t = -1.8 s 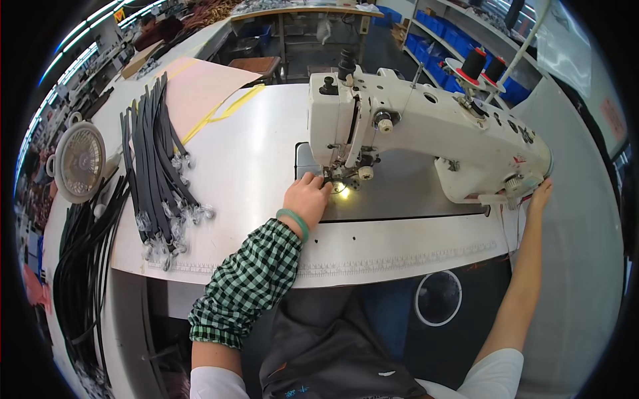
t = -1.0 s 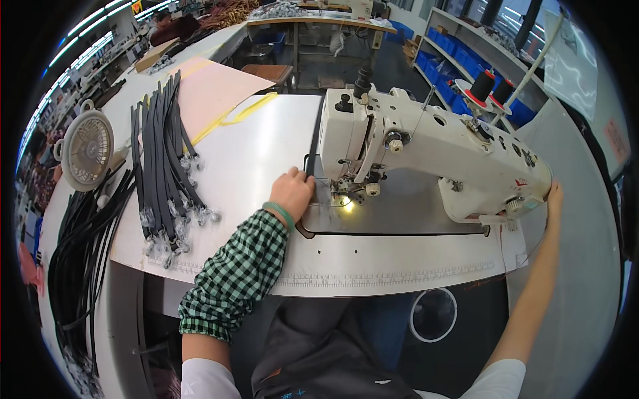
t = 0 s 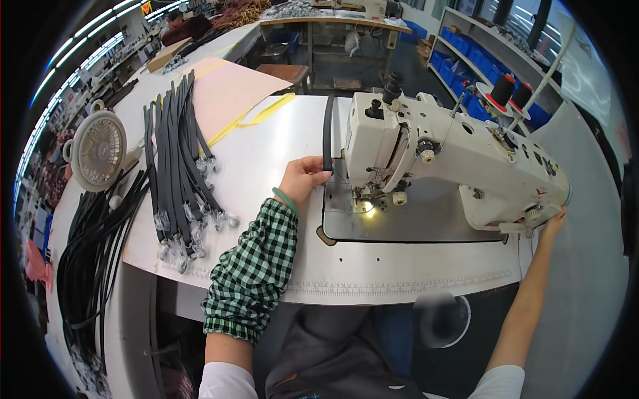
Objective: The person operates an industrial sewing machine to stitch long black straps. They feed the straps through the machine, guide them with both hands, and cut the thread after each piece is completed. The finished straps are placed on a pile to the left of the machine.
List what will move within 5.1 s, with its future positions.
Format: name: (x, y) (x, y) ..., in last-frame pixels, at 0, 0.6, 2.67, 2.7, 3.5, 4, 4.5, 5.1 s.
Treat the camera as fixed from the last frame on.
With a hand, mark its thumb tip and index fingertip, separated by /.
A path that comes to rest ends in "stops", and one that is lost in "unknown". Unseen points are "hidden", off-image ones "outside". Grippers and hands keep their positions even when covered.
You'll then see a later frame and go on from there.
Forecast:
left hand: (328, 175)/(330, 163) (305, 207)/(312, 195) (339, 222)/(344, 210) (340, 223)/(345, 211) (341, 220)/(353, 208) (342, 219)/(354, 207) stops
right hand: (563, 207)/(559, 203) (560, 205)/(559, 206) (545, 223)/(549, 217) (558, 214)/(563, 210) (562, 165)/(563, 171) (562, 206)/(556, 202) (563, 195)/(558, 197) (557, 206)/(551, 203)

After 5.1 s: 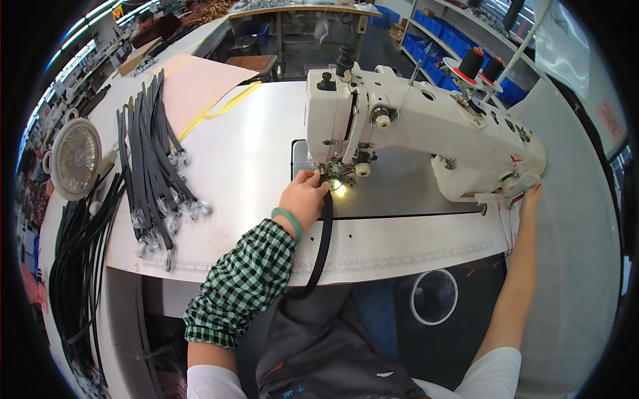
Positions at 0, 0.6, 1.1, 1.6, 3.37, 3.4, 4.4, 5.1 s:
thread snips on red cord: hidden hidden hidden hidden hidden hidden (392, 234) (392, 209)
left hand: (314, 196)/(326, 184) (314, 202)/(323, 188) (314, 198)/(324, 188) (311, 197)/(321, 187) (314, 196)/(323, 184) (314, 196)/(323, 184) (317, 210)/(322, 201) (323, 121)/(325, 108)
right hand: (539, 179)/(532, 176) (548, 151)/(548, 155) (534, 182)/(528, 180) (547, 145)/(547, 143) (546, 175)/(539, 175) (544, 179)/(535, 176) (389, 228)/(381, 217) (414, 202)/(406, 199)

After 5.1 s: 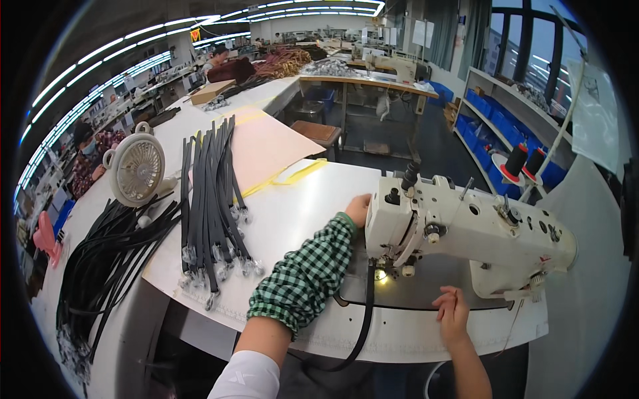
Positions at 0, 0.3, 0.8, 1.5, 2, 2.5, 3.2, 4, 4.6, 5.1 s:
black strap with metal clasp: hidden (350, 187) (347, 203) (341, 194) (199, 164) hidden hidden hidden hidden hidden
black strap with metal clasp: (366, 321) (366, 321) (366, 321) (368, 342) (373, 332) (372, 335) (367, 338) (373, 297) stops
thread snips on red cord: (427, 301) (429, 292) (359, 261) (382, 330) (385, 327) (383, 329) (374, 333) (369, 332) (368, 332) (374, 335)
left hand: (380, 209)/(384, 196) (334, 241)/(336, 225) (336, 278)/(341, 259) (334, 267)/(335, 244) (112, 206)/(116, 200) (101, 245)/(107, 233) (363, 288)/(368, 278) (362, 294)/(370, 277) stops
right hand: (448, 297)/(442, 293) (423, 298)/(430, 287) (366, 275)/(368, 270) (370, 323)/(369, 314) (376, 318)/(374, 311) (373, 321)/(373, 314) (363, 328)/(367, 321) stops

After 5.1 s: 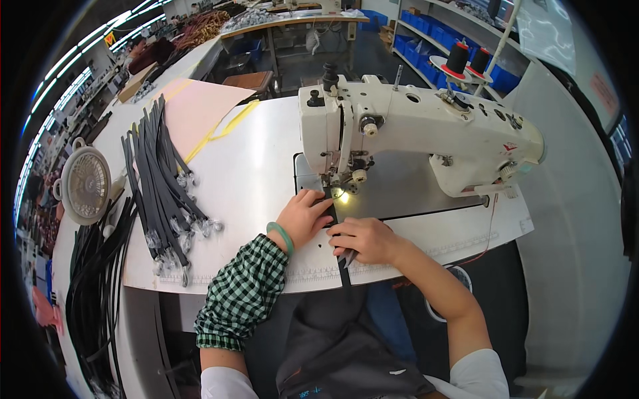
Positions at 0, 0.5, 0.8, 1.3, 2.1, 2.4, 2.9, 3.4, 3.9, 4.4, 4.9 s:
black strap with metal clasp: (332, 214) (331, 207) (330, 202) (328, 198) (328, 188) hidden hidden hidden hidden (273, 137) (269, 134)
thread snips on red cord: (349, 258) (349, 257) (348, 256) (348, 246) (375, 241) (390, 236) hidden hidden hidden hidden hidden
left hand: (328, 219)/(331, 200) (328, 218)/(331, 199) (328, 220)/(332, 200) (330, 221)/(330, 201) (322, 203)/(325, 197) (318, 178)/(323, 172) (321, 177)/(325, 174) (316, 178)/(321, 174) (318, 177)/(322, 169) (322, 191)/(321, 186) (319, 190)/(318, 186)
right hand: (338, 253)/(338, 245) (338, 251)/(339, 244) (341, 250)/(341, 245) (346, 238)/(342, 237) (372, 230)/(371, 228) (386, 223)/(385, 219) (553, 136)/(553, 138) (545, 139)/(548, 138) (546, 148)/(543, 153) (546, 154)/(542, 157) (546, 141)/(543, 146)

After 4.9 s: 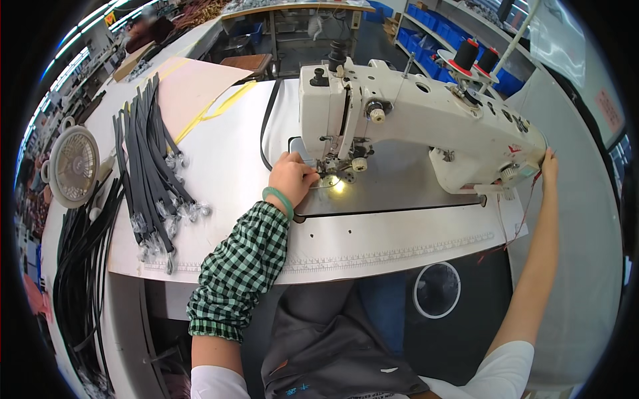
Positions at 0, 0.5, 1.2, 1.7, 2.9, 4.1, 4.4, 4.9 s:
black strap with metal clasp: (267, 115) (268, 117) (263, 116) (268, 131) (280, 144) (342, 276) (340, 271) (340, 261)
thread snips on red cord: hidden hidden hidden hidden (386, 230) (352, 258) stops
left hand: (316, 177)/(314, 172) (316, 175)/(315, 170) (315, 173)/(313, 168) (325, 206)/(322, 202) (330, 236)/(330, 227) (333, 317)/(325, 311) (322, 286)/(323, 270) (323, 215)/(327, 193)
right hand: (549, 148)/(546, 154) (550, 153)/(546, 157) (548, 146)/(543, 151) (549, 155)/(542, 160) (382, 219)/(376, 211) (340, 253)/(337, 247) (345, 253)/(340, 249) (342, 251)/(336, 243)

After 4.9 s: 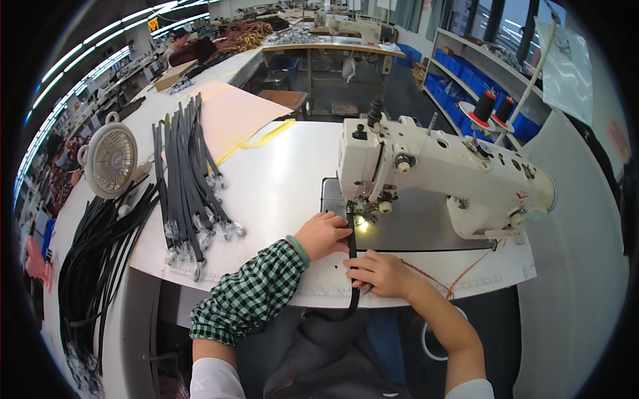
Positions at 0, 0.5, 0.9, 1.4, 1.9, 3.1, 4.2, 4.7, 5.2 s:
black strap with metal clasp: (355, 293) (358, 286) (359, 282) (356, 258) (351, 242) (351, 240) (349, 217) stops
thread snips on red cord: (365, 288) (367, 287) (368, 286) (367, 286) (363, 287) (375, 294) (383, 254) hidden hidden
left hand: (344, 251)/(350, 232) (347, 249)/(351, 230) (347, 249)/(352, 228) (346, 249)/(351, 229) (343, 250)/(348, 228) (344, 250)/(347, 229) (344, 237)/(348, 226) stops
right hand: (359, 284)/(354, 276) (359, 282)/(354, 274) (359, 281)/(356, 273) (361, 282)/(355, 274) (354, 285)/(353, 277) (368, 292)/(363, 285) (383, 249)/(375, 242) (561, 186)/(562, 187) (555, 209)/(551, 208)

